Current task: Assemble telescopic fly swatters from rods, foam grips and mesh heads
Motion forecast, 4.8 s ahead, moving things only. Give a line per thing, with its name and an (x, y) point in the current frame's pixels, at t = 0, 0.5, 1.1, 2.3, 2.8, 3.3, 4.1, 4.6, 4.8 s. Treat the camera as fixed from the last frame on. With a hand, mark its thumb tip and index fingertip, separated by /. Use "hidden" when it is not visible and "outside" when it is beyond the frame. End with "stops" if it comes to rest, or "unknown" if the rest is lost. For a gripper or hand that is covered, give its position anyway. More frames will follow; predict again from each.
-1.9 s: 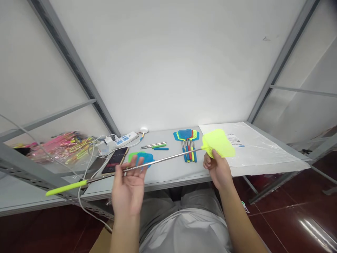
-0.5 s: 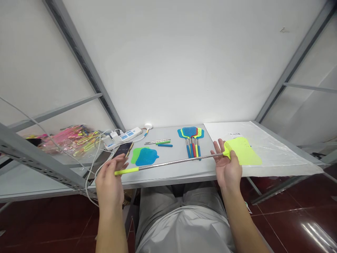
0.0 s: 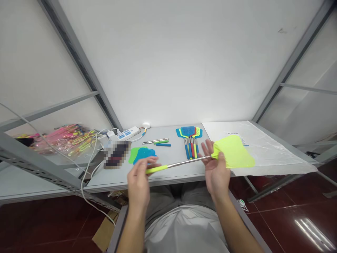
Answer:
yellow telescopic fly swatter: (200, 159) (204, 158) (206, 155) (193, 139) stops
left hand: (150, 161)/(158, 165) (178, 168)/(178, 166) (187, 174)/(188, 179) unknown
right hand: (219, 152)/(211, 143) (212, 152)/(202, 143) (209, 150)/(198, 147) (192, 138)/(193, 141) (192, 141)/(193, 141) (192, 140)/(193, 139) (177, 142)/(175, 143) (158, 137)/(159, 139) (155, 138)/(157, 140)

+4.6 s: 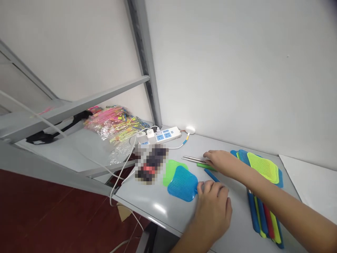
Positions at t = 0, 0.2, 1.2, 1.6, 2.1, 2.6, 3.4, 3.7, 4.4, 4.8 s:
telescopic metal rod: (197, 159) (197, 159) (219, 147) (308, 197) (297, 221) (286, 208) (253, 201) (247, 189) (256, 205) (251, 205)
blue foam grip: (212, 176) (212, 176) (213, 182) (226, 194) (226, 195) (227, 201) (224, 201) (231, 210) hidden hidden
left hand: (229, 200)/(231, 193) (226, 199)/(226, 190) (231, 200)/(227, 189) (226, 206)/(238, 206) (232, 201)/(235, 199) (239, 205)/(234, 211) (236, 203)/(236, 206) (241, 210)/(246, 200) (236, 210)/(242, 214) (231, 206)/(237, 211)
right hand: (208, 159)/(208, 161) (201, 155)/(203, 158) (220, 151)/(219, 150) (313, 197)/(312, 197) (314, 225)/(307, 221) (293, 211)/(293, 206) (255, 204)/(245, 198) (246, 182)/(238, 186) (255, 197)/(245, 203) (248, 200)/(242, 209)

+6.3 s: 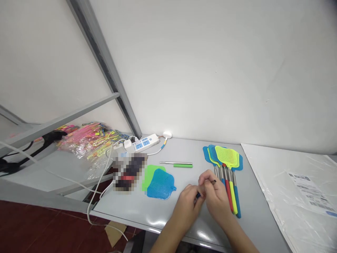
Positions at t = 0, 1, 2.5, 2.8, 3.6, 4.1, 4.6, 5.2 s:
telescopic metal rod: (209, 186) (233, 193) (224, 219) (211, 208) (234, 245) (225, 249) (200, 219) (196, 232)
blue foam grip: (196, 197) (212, 203) (195, 235) (217, 249) outside outside outside (208, 252)
blue mesh swatter head: (161, 184) (161, 184) (161, 184) (162, 186) (156, 203) (181, 228) (182, 204) (175, 204)
left hand: (201, 197)/(204, 199) (200, 211)/(200, 223) (177, 202)/(179, 196) (158, 189)/(150, 176) (148, 209)/(150, 202) (170, 235)/(169, 220) (171, 202)/(172, 200) (185, 216)/(188, 217)
right hand: (203, 180)/(201, 186) (238, 174)/(241, 178) (217, 216)/(203, 212) (211, 216)/(205, 203) outside/(230, 232) outside/(221, 239) (196, 222)/(196, 223) (191, 238)/(193, 219)

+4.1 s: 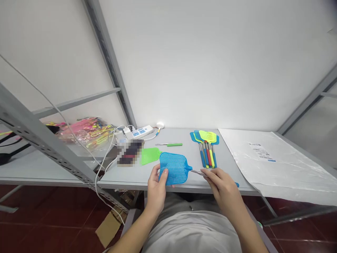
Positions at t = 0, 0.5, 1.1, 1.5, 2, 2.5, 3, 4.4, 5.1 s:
telescopic metal rod: (203, 174) (187, 165) (184, 171) (190, 169) (188, 171) (188, 170) (189, 169) (187, 167) (183, 166)
blue foam grip: (229, 183) (211, 181) (193, 178) hidden hidden hidden hidden hidden (206, 170)
blue mesh swatter head: (174, 169) (174, 162) (169, 161) (163, 160) (163, 162) (163, 161) (165, 159) (163, 159) (160, 157)
left hand: (167, 170)/(166, 167) (166, 160)/(167, 162) (177, 164)/(179, 166) (171, 160)/(175, 162) (172, 163)/(178, 166) (172, 162)/(178, 165) (174, 162)/(180, 164) (175, 163)/(182, 163) (172, 160)/(179, 162)
right hand: (208, 178)/(200, 170) (184, 166)/(185, 168) (181, 173)/(183, 166) (194, 173)/(189, 167) (192, 174)/(187, 168) (193, 173)/(188, 168) (193, 173)/(189, 167) (192, 171)/(188, 166) (189, 169)/(184, 164)

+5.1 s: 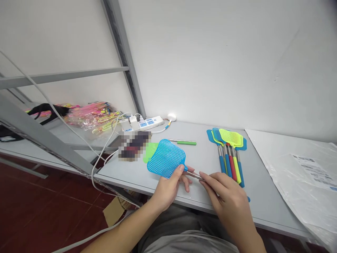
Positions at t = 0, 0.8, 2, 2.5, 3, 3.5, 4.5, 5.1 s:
telescopic metal rod: (197, 176) (198, 178) (200, 168) (218, 169) (213, 172) (196, 163) (190, 157) (182, 146)
blue foam grip: (234, 193) (218, 190) (224, 186) (231, 191) (230, 191) (228, 197) (272, 192) (288, 194)
blue mesh swatter head: (166, 159) (163, 161) (167, 143) (194, 132) (183, 144) (140, 100) (119, 119) (116, 97)
left hand: (182, 165)/(192, 170) (179, 166)/(189, 171) (180, 150)/(192, 155) (206, 143)/(220, 151) (200, 155)/(207, 159) (170, 129)/(182, 134) (148, 134)/(158, 134) (173, 135)/(181, 142)
right hand: (205, 183)/(199, 174) (205, 185)/(201, 177) (216, 183)/(212, 184) (229, 180)/(219, 188) (224, 187)/(217, 183) (222, 197)/(217, 199) (237, 185)/(237, 179) (250, 180)/(248, 182)

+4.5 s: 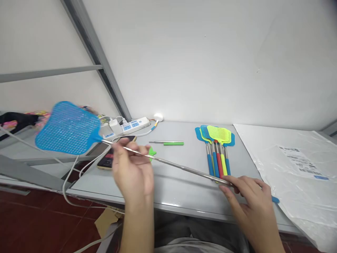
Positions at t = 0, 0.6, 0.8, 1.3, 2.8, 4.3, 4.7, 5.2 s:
telescopic metal rod: (168, 163) (157, 152) (131, 153) (170, 135) (151, 140) (147, 144) (143, 151) (194, 150)
blue foam grip: (258, 193) (273, 193) (270, 190) (289, 192) (256, 178) (256, 180) (253, 179) (267, 183)
blue mesh swatter head: (68, 129) (47, 101) (15, 108) (73, 86) hidden (80, 103) (60, 118) (121, 120)
left hand: (114, 142)/(127, 141) (139, 143)/(152, 149) (96, 139)/(113, 145) (179, 136)/(190, 139) (146, 134)/(157, 139) (132, 136)/(145, 145) (104, 141)/(117, 142) (186, 146)/(195, 149)
right hand: (223, 188)/(223, 181) (236, 182)/(234, 183) (238, 181)/(237, 181) (247, 175)/(246, 174) (237, 173)/(241, 174) (240, 177)/(241, 171) (239, 177)/(239, 171) (247, 175)/(247, 171)

